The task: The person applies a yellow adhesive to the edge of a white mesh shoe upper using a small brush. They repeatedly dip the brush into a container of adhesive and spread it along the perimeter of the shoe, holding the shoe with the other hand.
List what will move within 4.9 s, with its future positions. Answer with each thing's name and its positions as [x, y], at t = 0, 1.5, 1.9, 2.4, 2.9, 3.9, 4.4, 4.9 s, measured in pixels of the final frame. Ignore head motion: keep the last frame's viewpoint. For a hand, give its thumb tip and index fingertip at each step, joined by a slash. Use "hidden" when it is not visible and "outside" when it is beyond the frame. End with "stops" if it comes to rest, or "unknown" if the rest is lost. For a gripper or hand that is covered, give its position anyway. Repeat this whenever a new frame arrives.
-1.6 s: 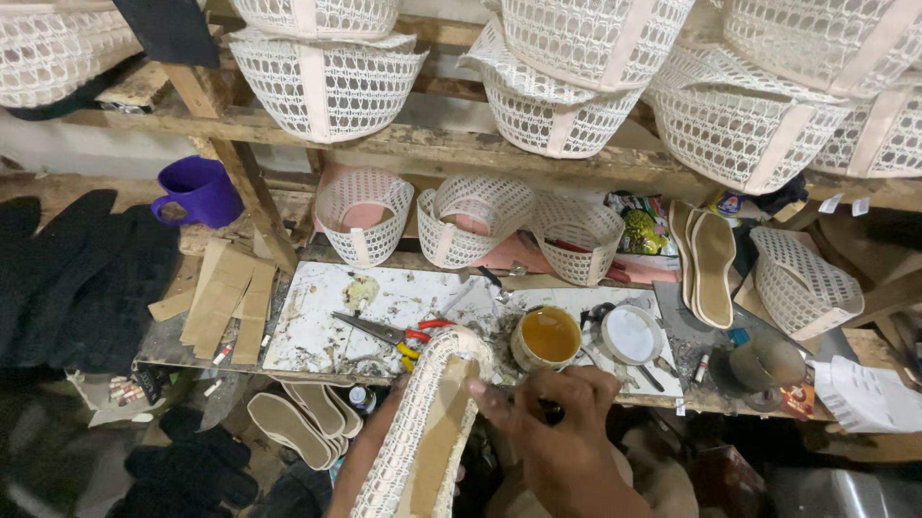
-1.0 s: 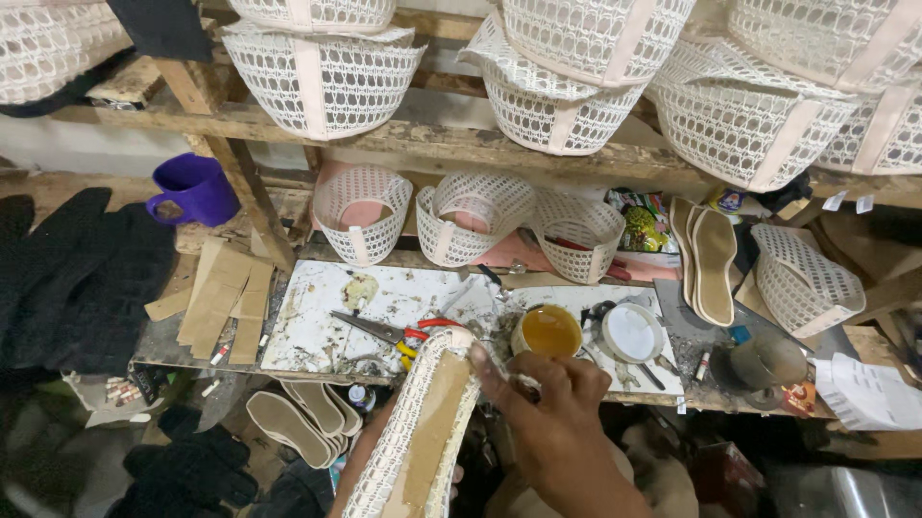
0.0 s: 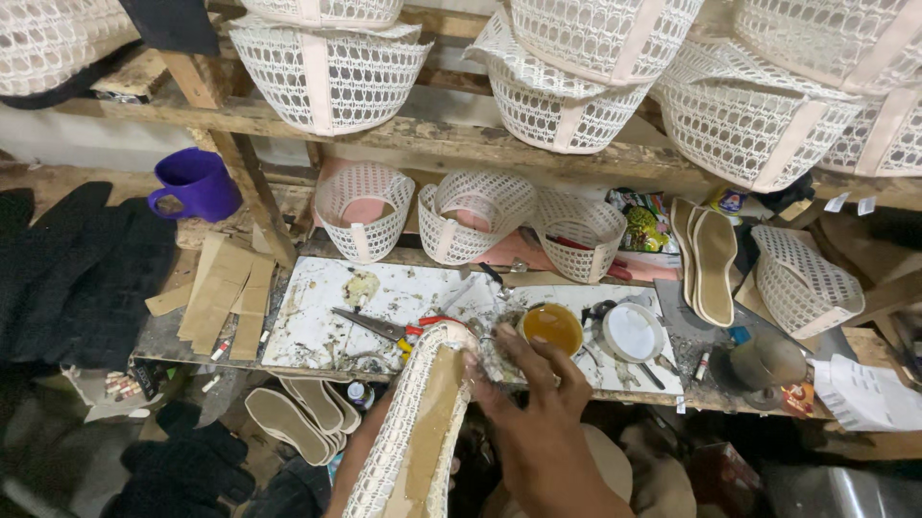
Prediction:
white mesh shoe on a wooden last: [416, 429] [438, 416] [440, 412] [440, 413] [441, 413] [435, 412] [433, 416] [439, 436]
left hand: [396, 393]/[427, 381] [407, 384]/[414, 364] [424, 391]/[414, 347] [423, 393]/[415, 348] [427, 396]/[412, 344] [424, 380]/[408, 343] [421, 385]/[408, 346] [406, 398]/[440, 375]
right hand: [496, 431]/[449, 400] [502, 415]/[488, 346] [504, 426]/[497, 352] [519, 407]/[499, 336] [510, 419]/[493, 364] [511, 440]/[486, 394] [512, 453]/[476, 418] [531, 415]/[489, 374]

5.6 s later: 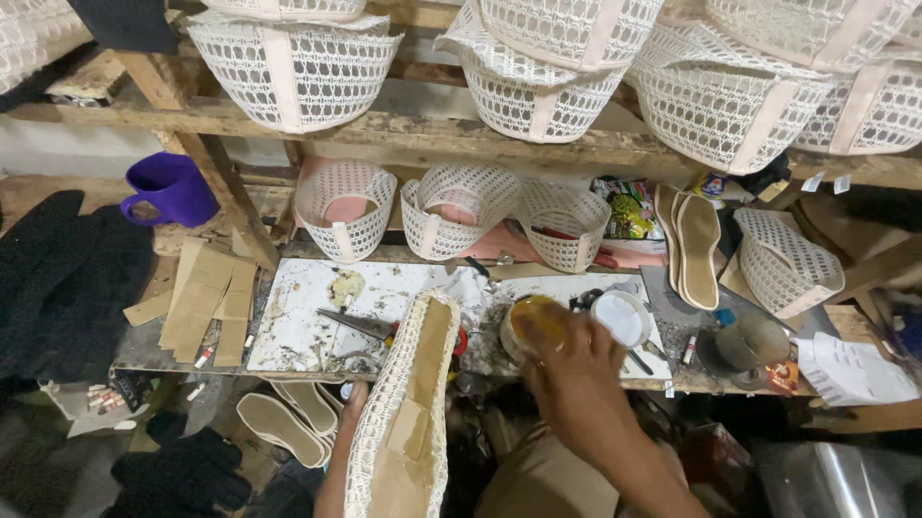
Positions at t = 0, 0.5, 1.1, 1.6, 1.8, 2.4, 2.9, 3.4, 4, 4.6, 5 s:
white mesh shoe on a wooden last: [405, 417] [407, 417] [424, 409] [434, 410] [431, 408] [430, 402] [422, 399] [426, 404] [431, 419] [421, 413] [408, 410]
left hand: [359, 389]/[414, 379] [367, 388]/[420, 387] [385, 378]/[429, 341] [398, 394]/[417, 347] [398, 390]/[411, 344] [401, 379]/[406, 334] [387, 370]/[392, 342] [398, 383]/[404, 342] [400, 390]/[415, 354] [387, 366]/[435, 354] [363, 379]/[406, 373]
right hand: [527, 372]/[518, 326] [553, 334]/[557, 320] [497, 405]/[454, 367] [510, 397]/[486, 347] [499, 407]/[482, 354] [488, 442]/[464, 388] [438, 496]/[408, 471] [503, 423]/[455, 388] [517, 389]/[477, 335] [467, 464]/[420, 428] [524, 356]/[538, 306]

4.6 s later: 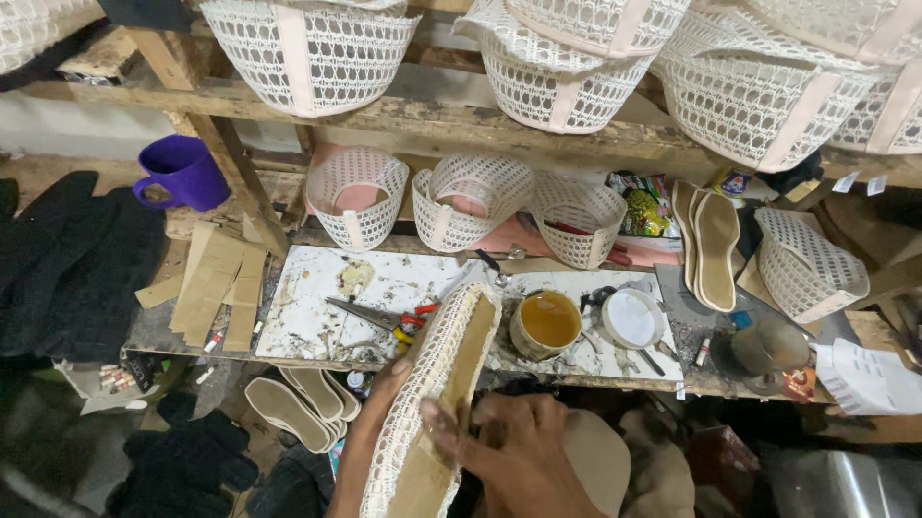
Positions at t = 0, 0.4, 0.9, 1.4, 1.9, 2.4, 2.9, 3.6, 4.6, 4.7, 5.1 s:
white mesh shoe on a wooden last: [428, 406] [414, 402] [436, 390] [454, 372] [461, 377] [455, 379] [461, 383] [461, 391] [439, 384] [438, 385] [448, 374]
left hand: [394, 357]/[443, 347] [370, 368]/[413, 365] [431, 458]/[406, 342] [418, 335]/[439, 315] [429, 328]/[430, 302] [433, 326]/[423, 300] [436, 332]/[432, 309] [433, 345]/[441, 324] [406, 336]/[451, 319] [407, 342]/[456, 329] [419, 324]/[465, 315]
right hand: [472, 458]/[426, 420] [533, 352]/[548, 302] [558, 324]/[549, 328] [528, 400]/[480, 337] [510, 407]/[479, 349] [528, 400]/[489, 353] [526, 437]/[468, 407] [504, 435]/[454, 427] [536, 342]/[546, 321] [546, 335]/[554, 319] [557, 338]/[562, 326]

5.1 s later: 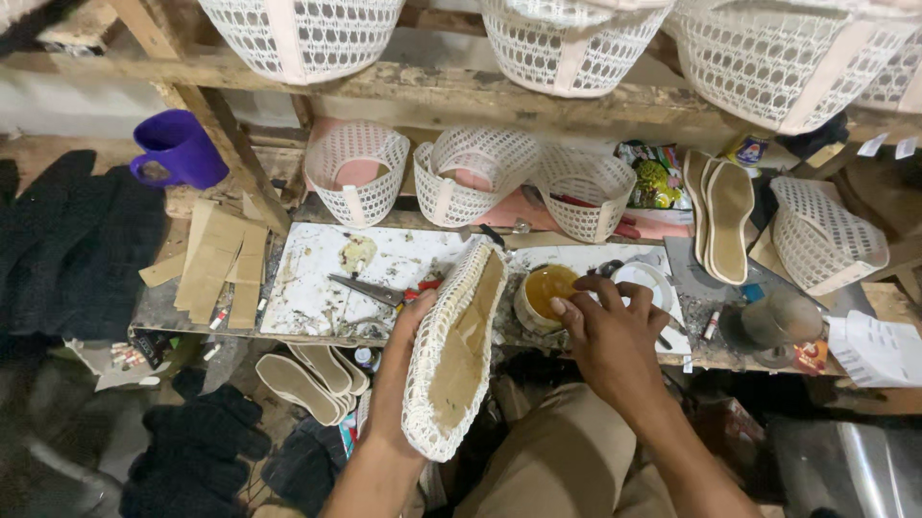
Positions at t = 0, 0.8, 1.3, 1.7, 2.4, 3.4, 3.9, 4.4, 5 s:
white mesh shoe on a wooden last: [452, 350] [457, 348] [459, 352] [462, 358] [456, 355] [460, 358] [471, 299] [462, 308] [455, 344]
left hand: [422, 300]/[469, 290] [425, 300]/[461, 288] [430, 300]/[426, 291] [442, 303]/[443, 281] [438, 301]/[416, 287] [432, 310]/[434, 298] [422, 321]/[408, 298] [489, 368]/[416, 275] [489, 400]/[428, 297]
right hand: [563, 313]/[568, 301] [510, 401]/[471, 341] [509, 414]/[462, 364] [521, 390]/[481, 345] [524, 409]/[469, 390] [491, 444]/[456, 432] [483, 343]/[630, 259] [447, 308]/[566, 190] [551, 312]/[561, 296]

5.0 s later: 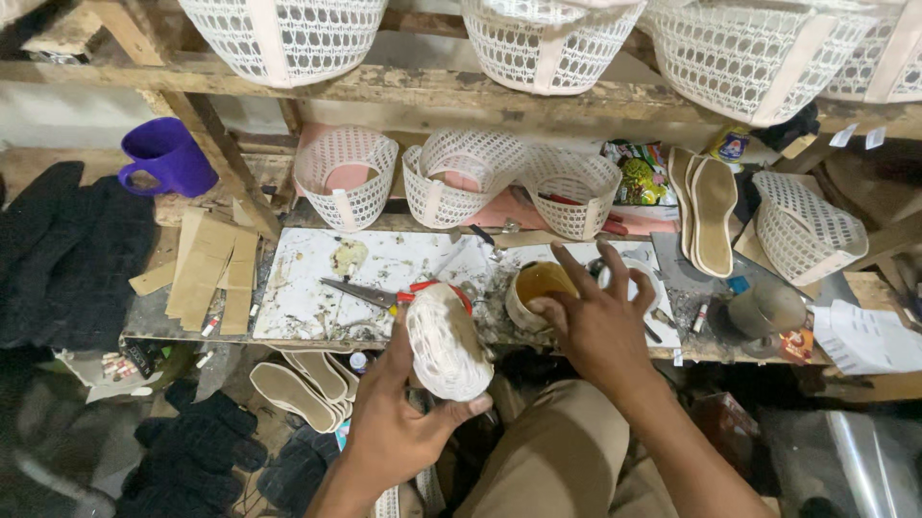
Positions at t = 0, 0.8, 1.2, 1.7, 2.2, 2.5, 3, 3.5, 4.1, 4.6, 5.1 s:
white mesh shoe on a wooden last: [447, 342] [469, 358] [471, 364] [469, 370] [474, 377] [474, 370] [471, 364] [469, 370] [444, 399] [426, 404] [415, 404]
left hand: [481, 397]/[418, 296] [453, 374]/[457, 348] [456, 375]/[456, 359] [453, 384]/[453, 355] [466, 405]/[457, 345] [477, 418]/[461, 333] [467, 422]/[458, 324] [474, 441]/[453, 319] [439, 450]/[455, 319] [390, 412]/[443, 339] [379, 341]/[434, 345]
right hand: [542, 310]/[552, 294] [525, 431]/[495, 368] [524, 422]/[485, 349] [515, 401]/[485, 360] [508, 384]/[491, 367] [527, 372]/[498, 339] [525, 380]/[493, 348] [519, 366]/[494, 340] [539, 343]/[492, 326] [518, 361]/[470, 328] [531, 321]/[538, 292]

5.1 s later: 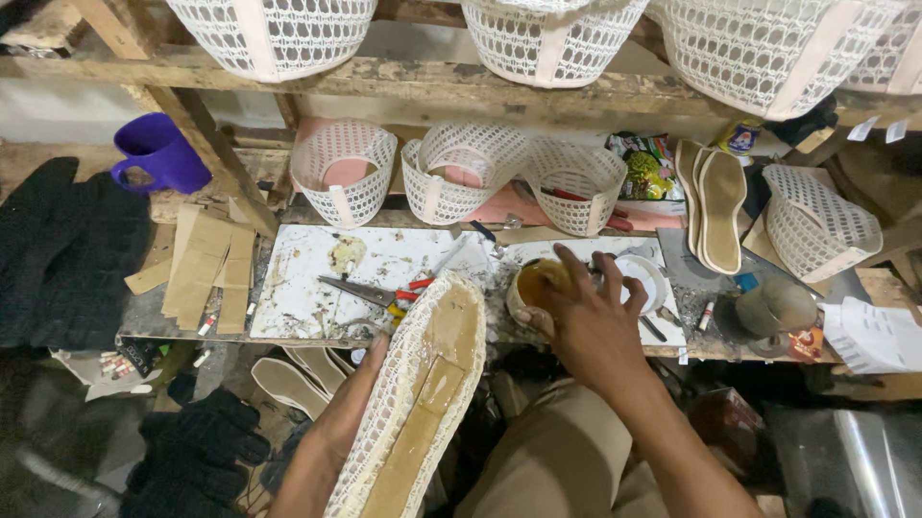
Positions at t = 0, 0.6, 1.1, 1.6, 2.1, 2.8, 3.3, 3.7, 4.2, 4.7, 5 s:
left hand: [378, 340]/[435, 343] [409, 354]/[433, 356] [423, 362]/[442, 336] [420, 359]/[439, 339] [428, 360]/[443, 331] [420, 371]/[437, 361] [428, 355]/[429, 308] [419, 352]/[428, 321] [402, 361]/[435, 374] [384, 325]/[438, 328] [389, 331]/[438, 336]
right hand: [533, 319]/[541, 289] [532, 351]/[513, 312] [515, 368]/[485, 306] [536, 367]/[485, 308] [531, 383]/[476, 349] [530, 371]/[485, 329] [518, 404]/[471, 365] [529, 410]/[477, 375] [526, 413]/[460, 378] [480, 434]/[423, 395] [469, 467]/[413, 439]

